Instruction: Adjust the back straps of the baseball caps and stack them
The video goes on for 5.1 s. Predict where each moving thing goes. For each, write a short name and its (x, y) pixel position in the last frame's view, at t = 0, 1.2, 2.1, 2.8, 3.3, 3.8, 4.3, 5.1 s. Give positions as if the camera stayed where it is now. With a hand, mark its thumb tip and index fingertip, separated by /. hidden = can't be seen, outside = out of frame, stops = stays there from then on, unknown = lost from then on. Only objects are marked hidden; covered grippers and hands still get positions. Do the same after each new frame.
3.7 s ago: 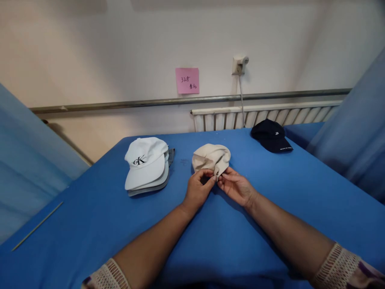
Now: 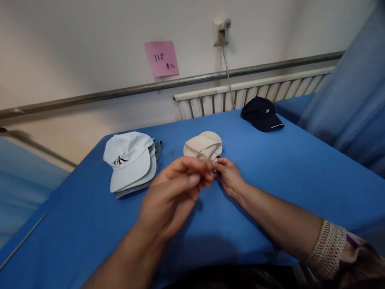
right hand: (211, 162)/(215, 164) (206, 165)/(210, 168) (207, 165)/(212, 167) (204, 173)/(207, 172) (204, 173)/(207, 171) (205, 170)/(207, 170) stops

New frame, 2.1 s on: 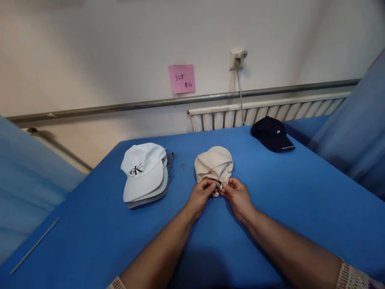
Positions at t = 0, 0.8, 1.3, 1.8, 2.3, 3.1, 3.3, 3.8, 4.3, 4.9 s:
left hand: (219, 184)/(218, 186) (215, 189)/(212, 192) (215, 188)/(212, 192) (218, 185)/(214, 190) (218, 187)/(213, 190) (218, 186)/(216, 191) (218, 188)/(217, 193) (217, 185)/(215, 189) (218, 186)/(216, 186) (221, 188)/(219, 185)
right hand: (222, 182)/(225, 184) (217, 190)/(219, 188) (217, 190)/(219, 188) (218, 187)/(220, 186) (218, 186)/(221, 186) (218, 187)/(220, 187) (217, 188)/(219, 187) (220, 186)/(220, 185) stops

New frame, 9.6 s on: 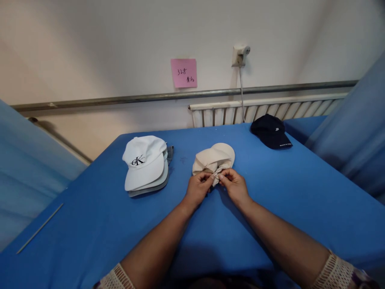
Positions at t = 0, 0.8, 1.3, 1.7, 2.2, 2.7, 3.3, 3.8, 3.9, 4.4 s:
beige baseball cap: (214, 161) (212, 160) (212, 160) (216, 162) (217, 164) (220, 165) (221, 169) (217, 173) (217, 173) (211, 176)
left hand: (216, 176)/(215, 178) (216, 179)/(216, 175) (213, 183)/(217, 181) (219, 190)/(225, 184) (205, 173)/(201, 166) (203, 172)/(201, 166) (208, 168)/(207, 172) (205, 171)/(205, 169) (210, 174)/(210, 170) (197, 168)/(198, 170)
right hand: (218, 175)/(221, 178) (224, 174)/(222, 173) (221, 172)/(219, 183) (223, 174)/(223, 170) (231, 177)/(227, 169) (243, 166)/(246, 159) (231, 165)/(236, 174) (226, 173)/(233, 181) (223, 177)/(230, 183) (229, 168)/(231, 174)

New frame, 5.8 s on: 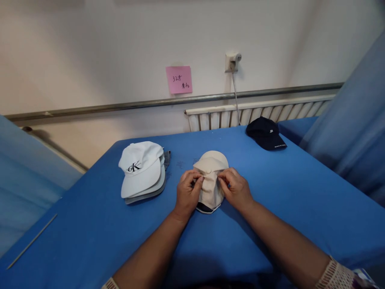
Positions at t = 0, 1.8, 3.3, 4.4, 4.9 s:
left hand: (202, 179)/(203, 178) (187, 172)/(189, 171) (191, 189)/(189, 182) (177, 185)/(175, 183) (175, 181)/(173, 181)
right hand: (221, 179)/(217, 180) (230, 164)/(232, 161) (238, 168)/(240, 174) (238, 168)/(242, 174) (239, 165)/(245, 172)

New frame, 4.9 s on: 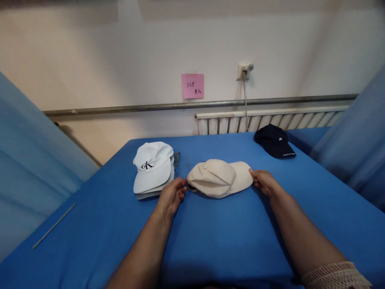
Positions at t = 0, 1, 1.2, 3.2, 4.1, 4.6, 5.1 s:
beige baseball cap: (218, 177) (213, 169) (220, 164) (317, 176) (320, 181) stops
white CK baseball cap: (153, 165) (153, 165) (153, 165) (153, 165) (152, 163) (189, 171) (235, 182)
left hand: (185, 179)/(183, 179) (192, 176)/(190, 182) (192, 176)/(190, 183) (212, 197)/(212, 198) (168, 178)/(153, 165) unknown
right hand: (247, 169)/(253, 177) (242, 171)/(245, 174) (248, 166)/(251, 172) (337, 211)/(340, 214) (217, 184)/(219, 186) (220, 186)/(222, 187) unknown

